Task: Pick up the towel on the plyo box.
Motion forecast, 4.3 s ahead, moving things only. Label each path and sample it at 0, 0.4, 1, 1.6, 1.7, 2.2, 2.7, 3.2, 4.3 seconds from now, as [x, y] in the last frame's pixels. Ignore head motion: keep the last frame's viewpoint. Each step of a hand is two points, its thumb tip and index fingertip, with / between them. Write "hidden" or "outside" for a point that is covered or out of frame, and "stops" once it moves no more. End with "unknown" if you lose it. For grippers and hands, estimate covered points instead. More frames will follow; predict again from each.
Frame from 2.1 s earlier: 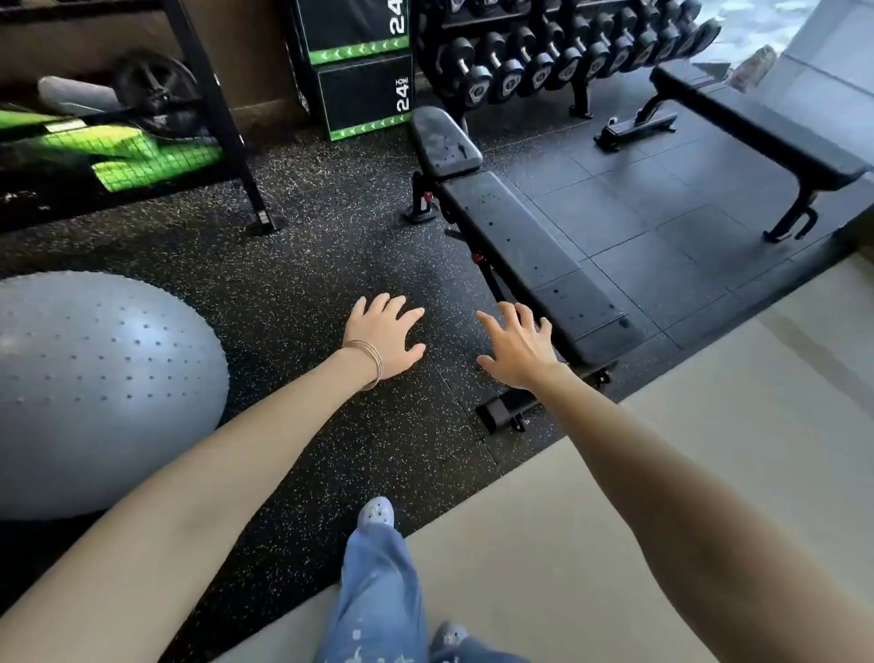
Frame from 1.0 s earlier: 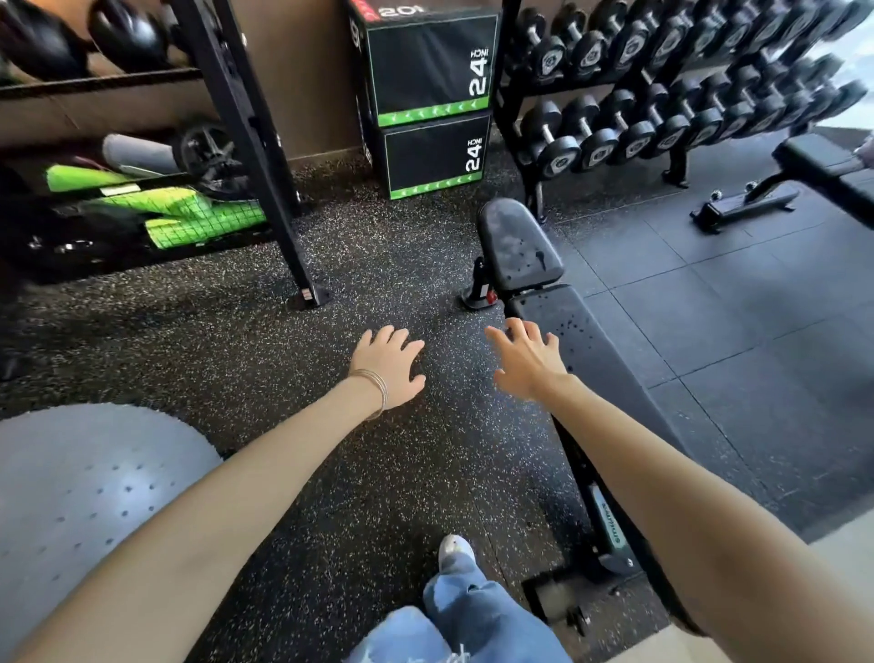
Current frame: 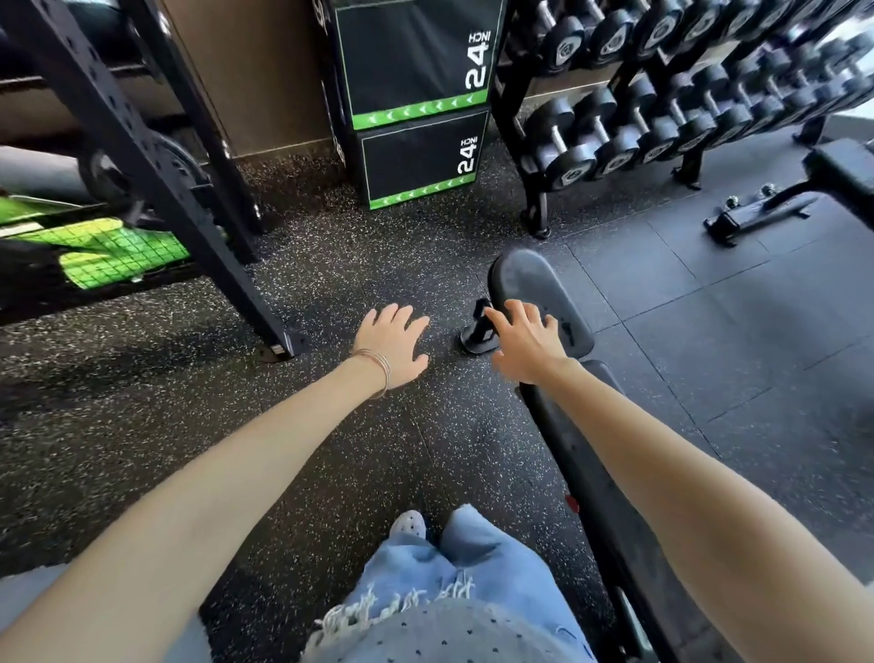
left hand: [427, 349]/[425, 309] [417, 262]/[413, 232] [411, 151]/[407, 127] [376, 68]/[376, 50] [375, 66]/[375, 47] [401, 22]/[401, 8] outside outside outside
right hand: [496, 350]/[490, 303] [472, 268]/[466, 231] [458, 155]/[450, 124] [410, 82]/[408, 55] [410, 77]/[410, 51] [430, 33]/[427, 11] outside outside outside

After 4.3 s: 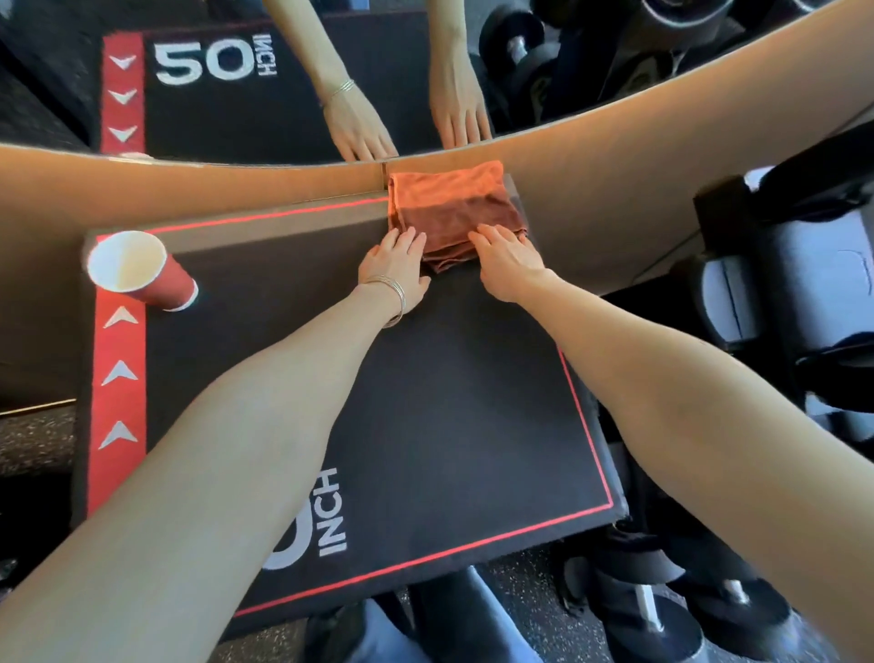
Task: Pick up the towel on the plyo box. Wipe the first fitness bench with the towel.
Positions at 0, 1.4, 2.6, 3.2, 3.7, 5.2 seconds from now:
reddish-brown towel: [452, 209] [428, 444] [412, 502] [415, 542] outside outside
left hand: [426, 272]/[418, 226] [340, 516]/[359, 486] [329, 483]/[374, 438] [347, 506]/[389, 461] outside outside
right hand: [486, 263]/[475, 226] [440, 535]/[441, 491] [369, 494]/[393, 448] [388, 542]/[402, 521] outside outside

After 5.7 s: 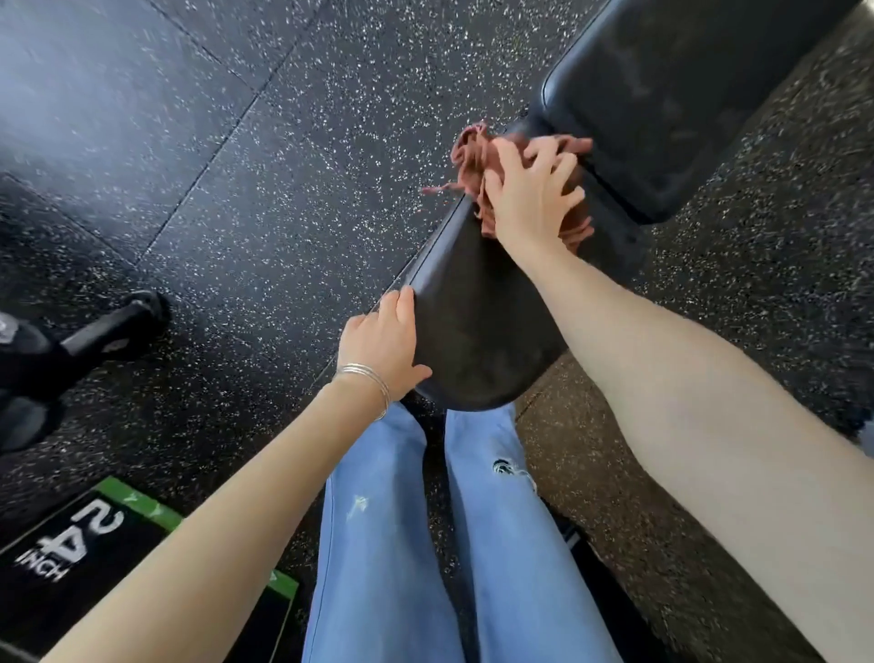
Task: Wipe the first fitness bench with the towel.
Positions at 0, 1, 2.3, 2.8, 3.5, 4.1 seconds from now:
reddish-brown towel: [519, 182] [527, 207] [459, 234] [425, 273] [415, 343] [444, 347]
left hand: [429, 364]/[405, 277] [432, 360]/[404, 276] [468, 373]/[380, 329] [486, 350]/[393, 367] [505, 376]/[426, 405] [516, 419]/[459, 417]
right hand: [493, 173]/[500, 152] [503, 212]/[507, 193] [435, 253]/[437, 231] [412, 300]/[387, 282] [410, 370]/[381, 359] [449, 376]/[407, 370]

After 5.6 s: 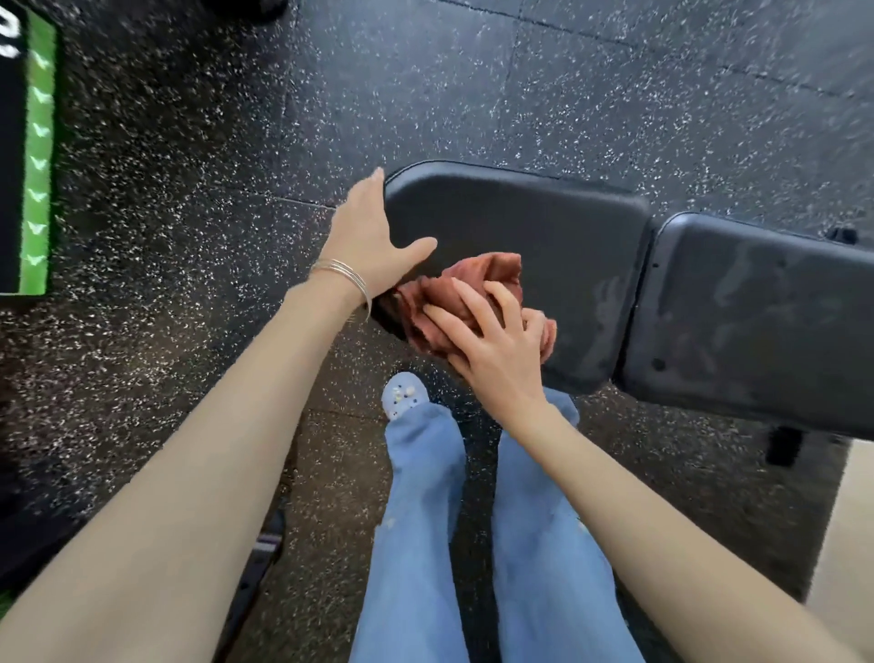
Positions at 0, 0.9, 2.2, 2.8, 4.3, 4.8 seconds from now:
reddish-brown towel: [471, 306] [591, 309] [679, 329] [707, 230] [680, 335] [741, 391]
left hand: [429, 237]/[373, 164] [525, 228]/[505, 153] [628, 229]/[605, 181] [641, 230]/[618, 187] [636, 237]/[640, 176] [655, 259]/[677, 204]
right hand: [454, 334]/[437, 306] [565, 324]/[569, 284] [644, 336]/[651, 307] [672, 224]/[678, 210] [657, 343]/[652, 327] [716, 416]/[697, 396]

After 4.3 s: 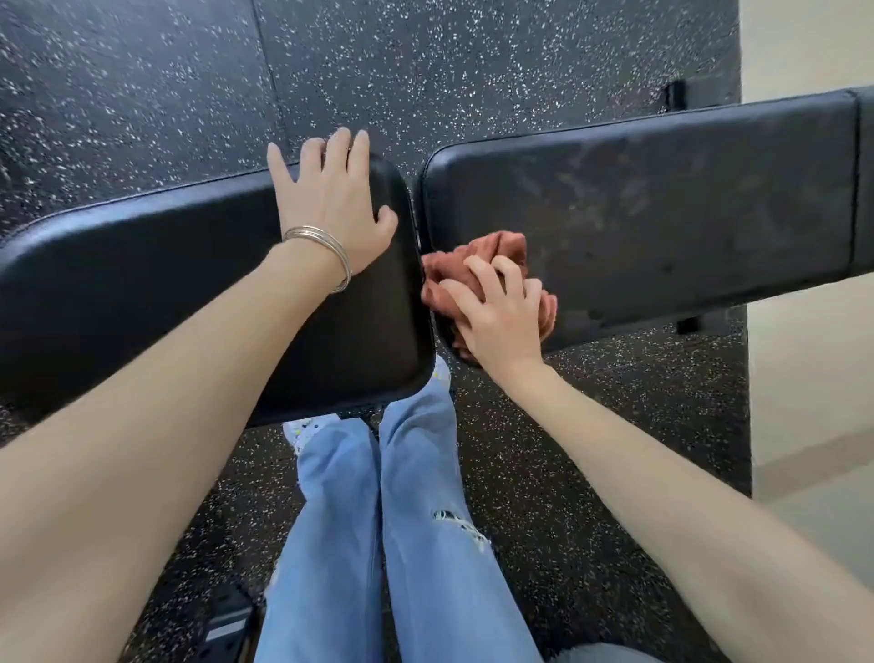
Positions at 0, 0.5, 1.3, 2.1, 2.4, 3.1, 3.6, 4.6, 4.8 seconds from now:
reddish-brown towel: [486, 290] [566, 324] [601, 260] [624, 194] [559, 198] [637, 142] [670, 149] [741, 200] [754, 172]
left hand: [384, 205]/[357, 129] [417, 221]/[413, 148] [445, 179]/[446, 134] [456, 179]/[464, 132] [457, 185]/[460, 132] [497, 184]/[478, 128] [566, 169]/[538, 121] [630, 156]/[615, 108] [622, 161]/[613, 108]
right hand: [467, 307]/[455, 292] [552, 359]/[527, 347] [586, 270]/[570, 259] [597, 198]/[605, 164] [541, 228]/[522, 197] [617, 152]/[602, 134] [636, 159]/[637, 145] [715, 199]/[712, 183] [731, 157]/[742, 139]

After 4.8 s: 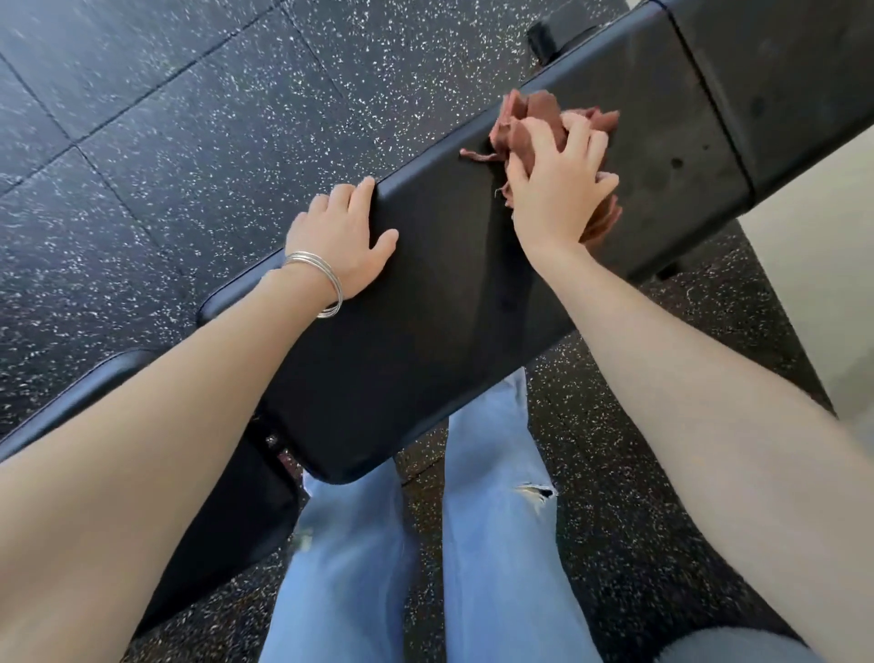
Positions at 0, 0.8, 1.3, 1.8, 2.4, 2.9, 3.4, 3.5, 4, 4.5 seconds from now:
reddish-brown towel: [553, 161] [539, 313] [641, 235] [713, 168] [743, 164] [690, 48] [668, 37] [654, 22] [619, 198] [603, 235]
left hand: [391, 227]/[363, 173] [387, 236]/[353, 182] [459, 188]/[416, 135] [536, 133]/[492, 84] [547, 113]/[502, 81] [547, 113]/[504, 83] [540, 116]/[504, 82] [542, 118]/[506, 84] [545, 108]/[508, 77] [553, 114]/[514, 70]
right hand: [516, 159]/[524, 131] [497, 312]/[515, 290] [614, 236]/[619, 217] [678, 180]/[686, 150] [699, 192]/[709, 153] [654, 61]/[659, 30] [626, 46]/[633, 15] [613, 13]/outside [585, 221]/[580, 188] [570, 249]/[569, 223]

